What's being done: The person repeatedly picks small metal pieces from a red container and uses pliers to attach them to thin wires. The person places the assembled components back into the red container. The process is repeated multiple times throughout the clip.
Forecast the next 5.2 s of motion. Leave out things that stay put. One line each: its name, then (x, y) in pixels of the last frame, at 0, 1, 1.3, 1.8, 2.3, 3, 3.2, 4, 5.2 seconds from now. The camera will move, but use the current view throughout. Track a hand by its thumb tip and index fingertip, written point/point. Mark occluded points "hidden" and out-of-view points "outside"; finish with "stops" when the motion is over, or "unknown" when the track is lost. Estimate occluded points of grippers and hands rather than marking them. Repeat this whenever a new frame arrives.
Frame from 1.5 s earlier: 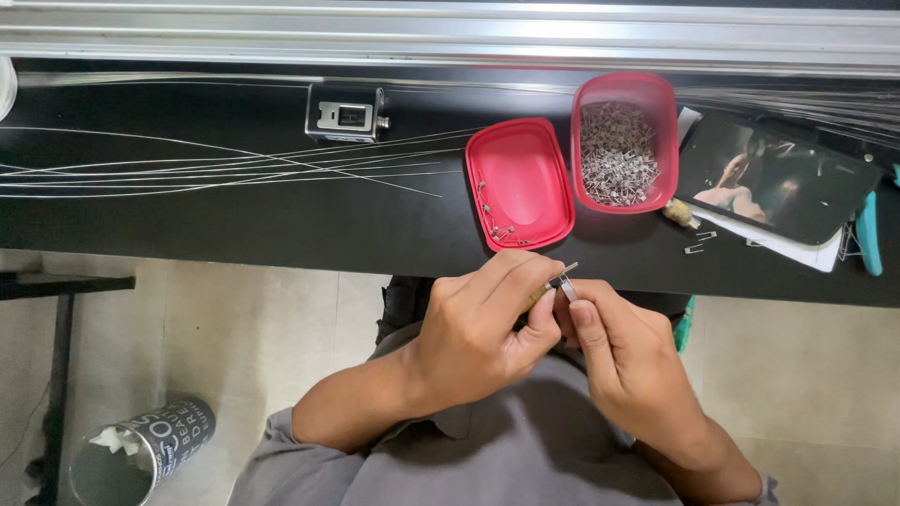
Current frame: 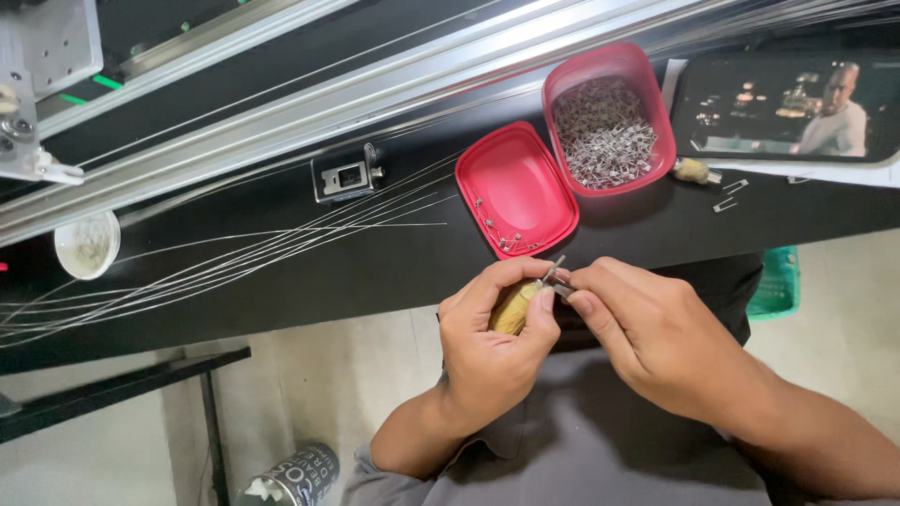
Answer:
wooden-handled awl: (522, 299) (499, 205) (513, 238) (477, 211) (482, 218) (507, 282) (508, 301) (503, 300) (510, 313)
small metal pliers: (564, 290) (594, 303) (593, 301) (589, 296) (591, 273) (636, 241) (644, 245) (582, 281) (569, 295)
small metal clip: hidden hidden hidden hidden (523, 210) (578, 267) (585, 261) (539, 277) (551, 287)
left hand: (547, 294)/(552, 275) (521, 210)/(525, 167) (514, 241)/(496, 252) (501, 208)/(503, 200) (519, 217)/(511, 193) (552, 292)/(539, 248) (541, 300)/(552, 271) (525, 288)/(535, 266) (526, 303)/(540, 287)
right hand: (577, 301)/(568, 299) (589, 323)/(587, 316) (582, 321)/(586, 318) (569, 313)/(575, 315) (562, 290)/(562, 289) (584, 270)/(582, 260) (592, 260)/(597, 251) (584, 296)/(567, 269) (579, 310)/(575, 302)

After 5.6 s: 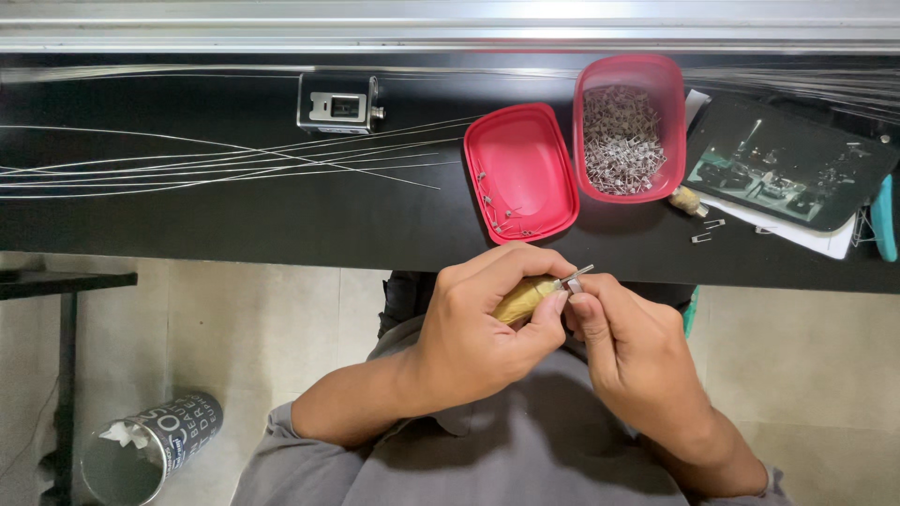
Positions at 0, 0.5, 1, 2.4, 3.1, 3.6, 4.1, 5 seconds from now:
wooden-handled awl: (532, 295) (530, 293) (524, 267) (527, 253) (540, 306) (536, 305) (524, 291) (527, 292)
small metal pliers: (575, 288) (577, 283) (632, 280) (637, 312) (679, 282) (662, 274) (605, 284) (582, 287)
small metal clip: (568, 280) (571, 276) (568, 254) hidden hidden hidden hidden hidden
small metal clip: hidden hidden hidden (593, 260) (604, 275) (595, 286) (570, 275) (572, 272)
left hand: (553, 294)/(564, 273) (551, 292)/(566, 272) (551, 264)/(562, 252) (581, 263)/(579, 251) (573, 303)/(597, 269) (568, 303)/(589, 283) (552, 288)/(567, 266) (548, 286)/(560, 266)
right hand: (585, 302)/(570, 302) (589, 294)/(569, 295) (601, 301)/(603, 280) (598, 275)/(596, 266) (619, 274)/(624, 275) (610, 283)/(606, 280) (591, 305)/(589, 254) (594, 300)/(569, 279)

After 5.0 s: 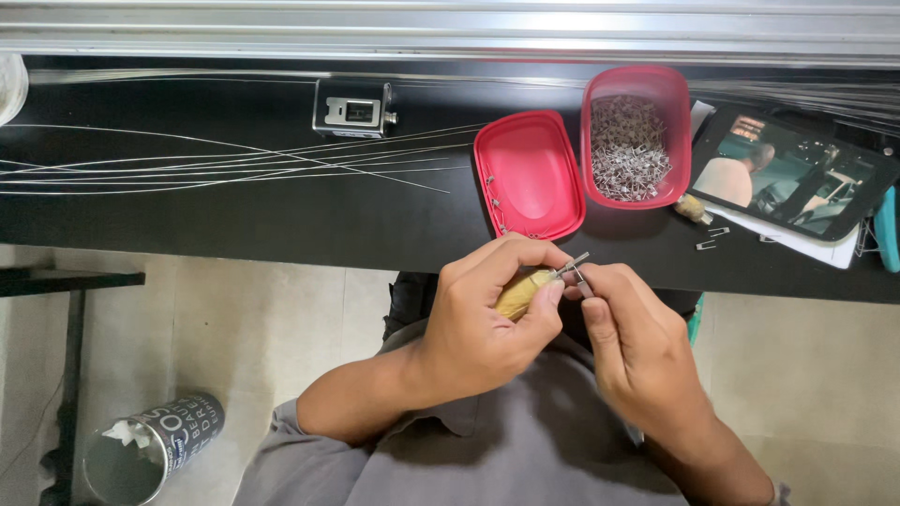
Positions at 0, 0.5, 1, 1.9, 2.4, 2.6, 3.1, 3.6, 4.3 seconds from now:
wooden-handled awl: (530, 290) (533, 291) (534, 289) (530, 246) (532, 216) (528, 252) (542, 302) (537, 300) (551, 282)
small metal pliers: (584, 287) (578, 284) (582, 285) (595, 285) (617, 282) (647, 260) (661, 276) (641, 272) (585, 281)
small metal clip: hidden hidden hidden hidden hidden (581, 237) (599, 276) (584, 281) (579, 268)
left hand: (551, 284)/(563, 265) (556, 289)/(566, 265) (551, 290)/(563, 267) (521, 231)/(504, 245) (539, 209)/(540, 219) (569, 239)/(572, 232) (581, 302)/(597, 268) (565, 294)/(586, 277) (556, 287)/(576, 265)
right hand: (595, 300)/(571, 280) (590, 300)/(569, 291) (590, 299)/(566, 296) (607, 297)/(579, 298) (591, 295)/(580, 290) (598, 266)/(596, 247) (606, 279)/(612, 274) (587, 290)/(601, 254) (597, 296)/(569, 289)

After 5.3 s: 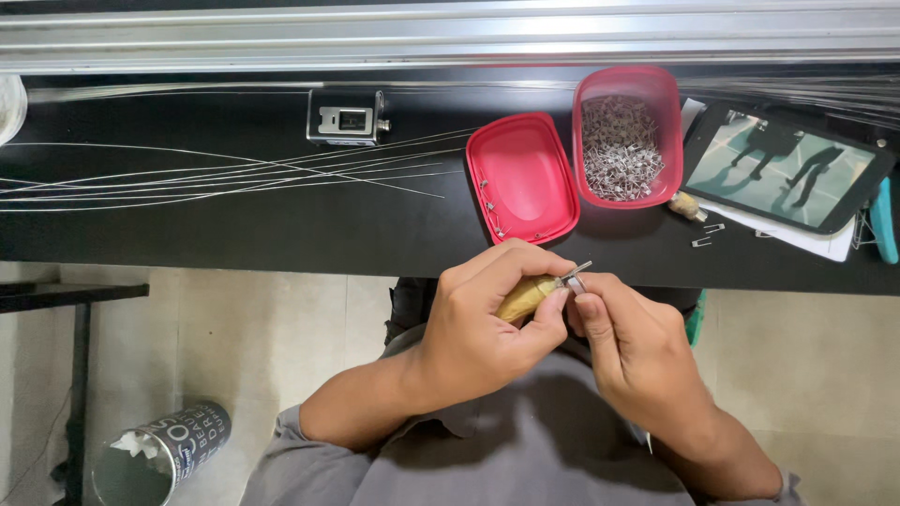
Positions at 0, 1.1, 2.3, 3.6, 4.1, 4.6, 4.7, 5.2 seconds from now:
wooden-handled awl: (532, 295) (563, 197) (535, 266) (548, 307) (549, 304) (538, 300) (527, 300) (551, 294)
small metal pliers: (577, 287) (605, 283) (650, 310) (677, 347) (604, 299) (593, 293) (590, 293) (583, 294)
small metal clip: hidden hidden (580, 294) (611, 280) (588, 285) (578, 280) stops
left hand: (556, 288)/(564, 269) (560, 209)/(598, 161) (581, 284)/(574, 295) (587, 305)/(610, 274) (562, 295)/(580, 273) (554, 296)/(572, 275) (550, 294)/(564, 270) (554, 285)/(575, 273)
right hand: (591, 301)/(570, 294) (619, 292)/(591, 299) (583, 293)/(596, 288) (611, 297)/(646, 301) (616, 317)/(595, 280) (601, 307)/(581, 298) (600, 307)/(577, 300) (599, 307)/(579, 318)

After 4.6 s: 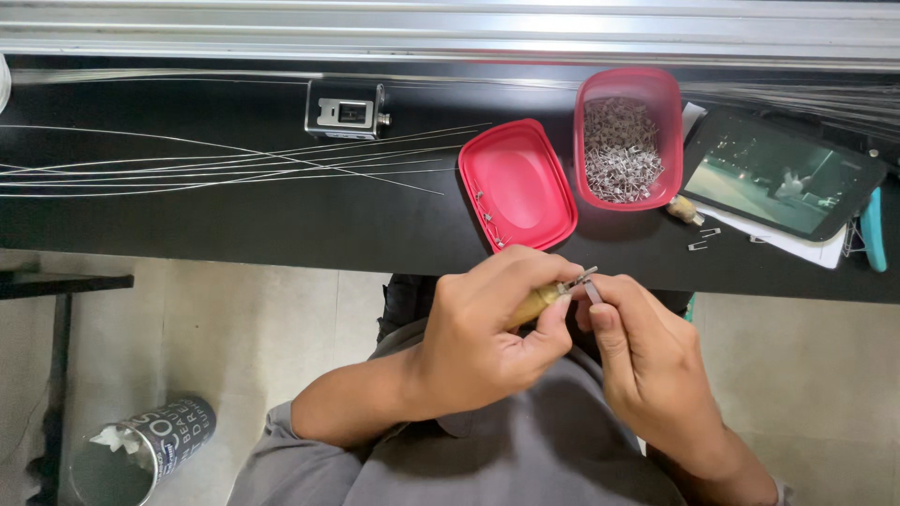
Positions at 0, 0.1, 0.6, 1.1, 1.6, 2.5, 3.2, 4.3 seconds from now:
wooden-handled awl: (540, 299) (529, 299) (553, 294) (546, 297) (536, 295) (550, 281) (531, 294) (544, 293)
right hand: (601, 309)/(580, 299) (600, 308)/(576, 301) (598, 309)/(577, 319) (594, 303)/(575, 297) stops

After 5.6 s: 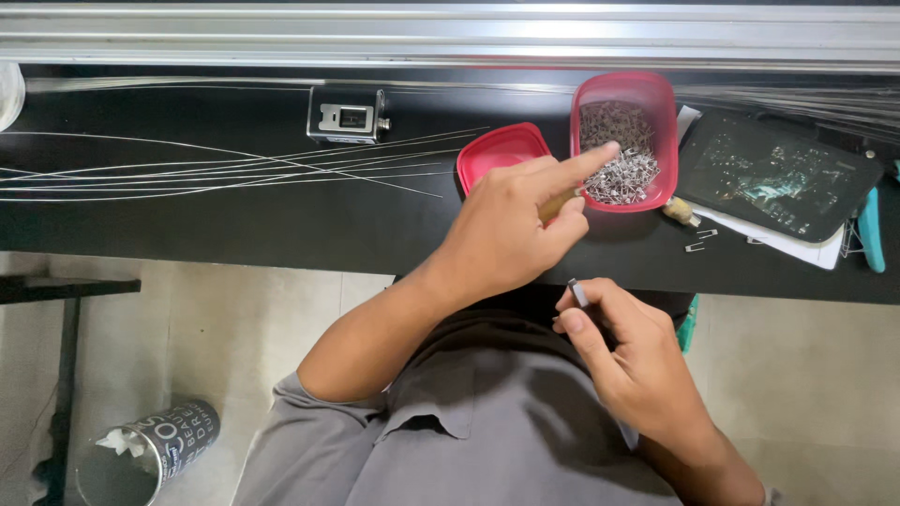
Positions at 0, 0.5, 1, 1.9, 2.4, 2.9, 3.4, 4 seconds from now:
wooden-handled awl: (558, 202) (478, 227) (505, 223) (508, 280) (513, 295) (505, 291) (536, 282) (516, 296)
small metal pliers: (581, 298) (565, 306) (562, 305) (642, 260) (634, 275) (584, 282) (570, 282) (559, 288)
small metal clip: hidden hidden hidden (586, 255) (576, 284) (555, 270) (563, 268) (552, 276)
left hand: (567, 204)/(611, 159) (485, 232)/(467, 237) (491, 234)/(483, 238) (548, 269)/(561, 236) (543, 295)/(565, 277) (532, 283)/(550, 263) (534, 276)/(553, 268) (532, 286)/(545, 268)
right hand: (577, 309)/(567, 317) (548, 322)/(551, 320) (543, 324)/(549, 320) (585, 251)/(587, 252) (585, 271)/(588, 270) (582, 301)/(574, 264) (580, 297)/(559, 292) (571, 301)/(557, 292)

